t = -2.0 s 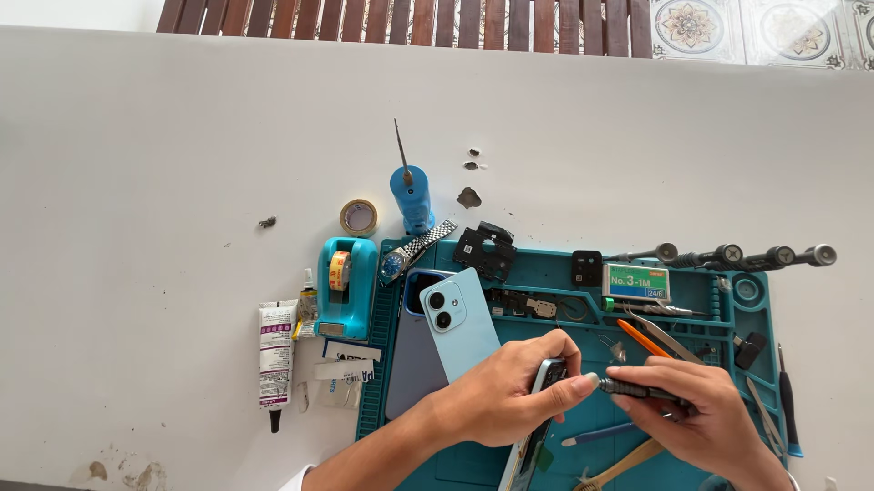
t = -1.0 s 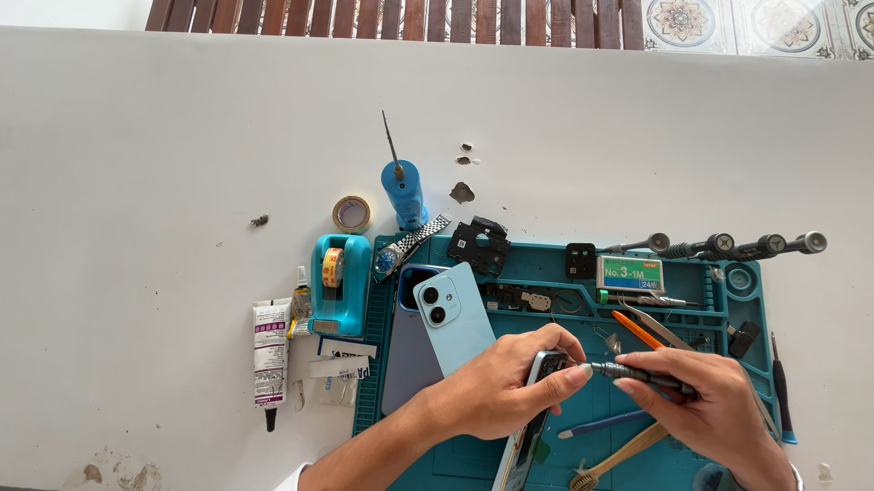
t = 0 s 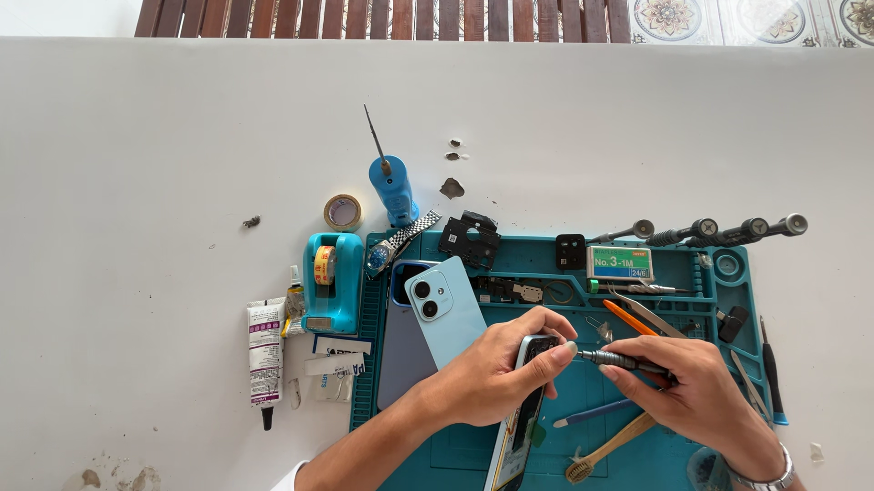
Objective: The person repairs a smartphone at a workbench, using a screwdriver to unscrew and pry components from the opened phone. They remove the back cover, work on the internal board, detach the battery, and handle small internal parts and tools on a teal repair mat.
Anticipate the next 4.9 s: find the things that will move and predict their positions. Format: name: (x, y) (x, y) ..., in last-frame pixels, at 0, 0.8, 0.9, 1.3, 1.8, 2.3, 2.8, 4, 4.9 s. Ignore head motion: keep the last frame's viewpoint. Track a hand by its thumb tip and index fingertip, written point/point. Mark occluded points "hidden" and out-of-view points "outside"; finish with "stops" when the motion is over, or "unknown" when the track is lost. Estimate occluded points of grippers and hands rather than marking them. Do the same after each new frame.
opened smartphone with exposed battery: (518, 420) (519, 420) (519, 420) (520, 422) (519, 418) (529, 402) stops
dark precision screwdriver: (621, 360) (623, 362) (627, 362) (623, 364) (623, 364) (617, 369) (621, 367) (625, 366) (642, 361)
light blue phone back cover: (449, 318) (449, 318) (449, 318) (449, 318) (419, 316) (432, 326) (422, 359) stops
silver wristwatch with blue dial: (381, 254) (381, 254) (381, 254) (381, 254) (381, 254) (381, 254) (395, 245) (402, 251) (389, 252)
left hand: (569, 352)/(572, 348) (571, 352)/(573, 350) (571, 352)/(575, 351) (571, 352)/(574, 346) (561, 348)/(548, 322) (422, 259)/(371, 259) (418, 269)/(371, 270) (428, 263)/(388, 242) (583, 396)/(527, 312)
right hand: (609, 379)/(609, 353) (611, 379)/(609, 351) (613, 380)/(612, 349) (610, 381)/(608, 353) (611, 378)/(613, 360) (604, 387)/(604, 370) (610, 385)/(608, 367) (611, 384)/(609, 364) (628, 374)/(634, 358)

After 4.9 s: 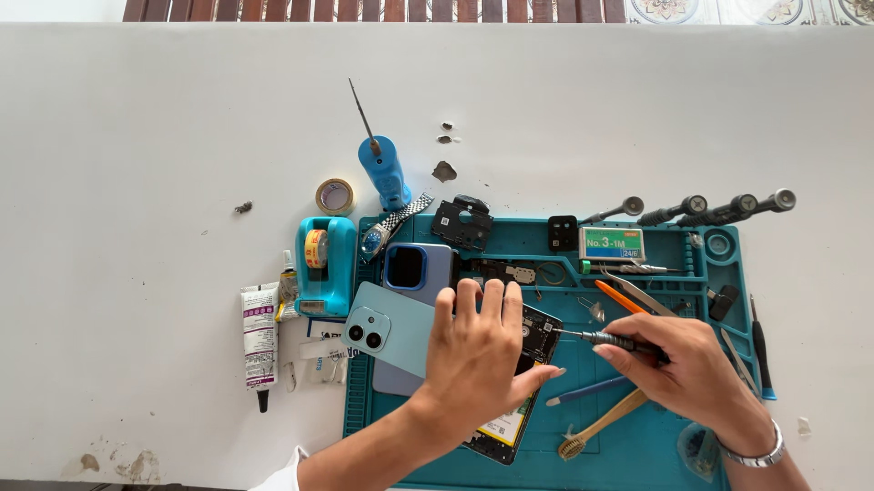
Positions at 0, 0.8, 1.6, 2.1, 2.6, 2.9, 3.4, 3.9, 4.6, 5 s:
opened smartphone with exposed battery: (519, 389) (518, 440) (508, 485) (521, 480) outside (550, 465) (552, 470) (559, 470) outside (556, 473)
dark precision screwdriver: (617, 342) (642, 346) (622, 411) (607, 412) (640, 400) (673, 385) (667, 389) (668, 386) (683, 400) (676, 373)
silver wristwatch with blue dial: (376, 237) (376, 237) (376, 237) (376, 237) (376, 237) (376, 237) (395, 233) (414, 254) (421, 335) (421, 335)
left hand: (558, 377)/(504, 296) (554, 397)/(513, 329) (544, 365)/(518, 371) (550, 375)/(519, 365) (578, 436)/(549, 390) (501, 338)/(480, 342) (383, 286)/(364, 282) (407, 282)/(381, 292) (596, 439)/(583, 383) (539, 389)/(591, 374)
right hand: (603, 355)/(610, 339) (626, 357)/(638, 349) (614, 418)/(624, 411) (596, 422)/(615, 423) (576, 429)/(634, 431) (597, 406)/(645, 412) (598, 408)/(647, 414) (602, 407)/(650, 418) (615, 420)/(667, 427) (633, 381)/(663, 401)

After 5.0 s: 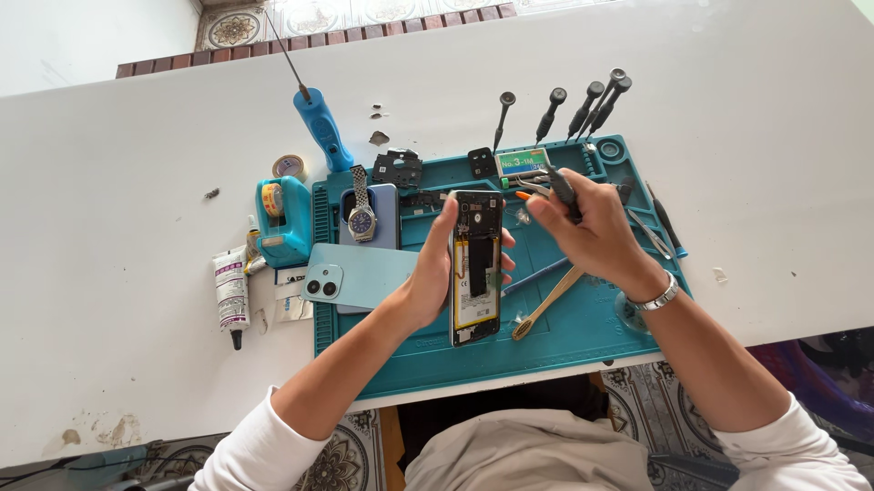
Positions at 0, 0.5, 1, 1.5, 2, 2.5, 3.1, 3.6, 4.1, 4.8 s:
dark precision screwdriver: (561, 188) (539, 198) (544, 197) (545, 197) (545, 204) (544, 203) (545, 203) (545, 201) stops
left hand: (449, 204)/(505, 218) (438, 193)/(491, 184) (442, 192)/(492, 183) (447, 192)/(492, 185) (466, 206)/(499, 203) (470, 205)/(497, 199) (470, 200)/(496, 198) stops
right hand: (532, 205)/(562, 220) (523, 209)/(530, 198) (533, 208)/(541, 192) (531, 209)/(541, 195) (534, 221)/(541, 190) (531, 226)/(545, 188) (535, 223)/(543, 191) (536, 216)/(541, 201) stops

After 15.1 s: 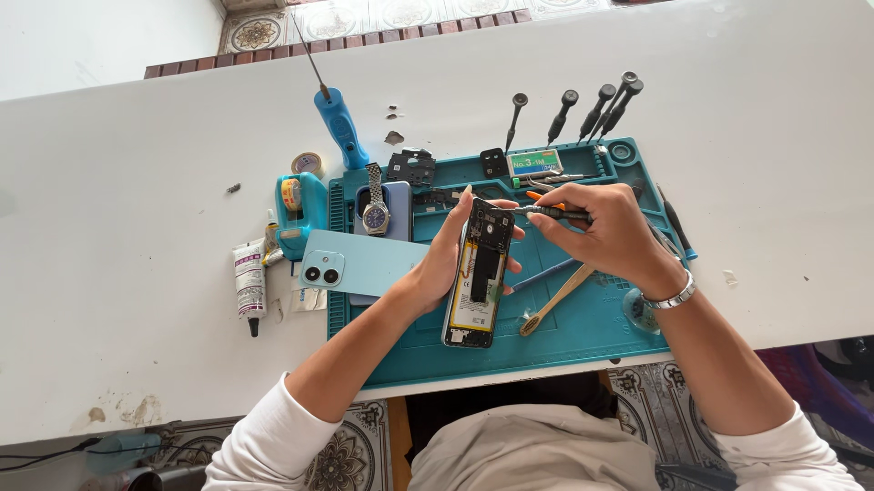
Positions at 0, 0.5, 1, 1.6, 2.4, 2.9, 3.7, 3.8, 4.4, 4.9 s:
left hand: (465, 196)/(515, 205) (474, 207)/(513, 203) (483, 214)/(513, 208) (485, 214)/(515, 213) (486, 212)/(514, 216) (479, 206)/(518, 214) stops

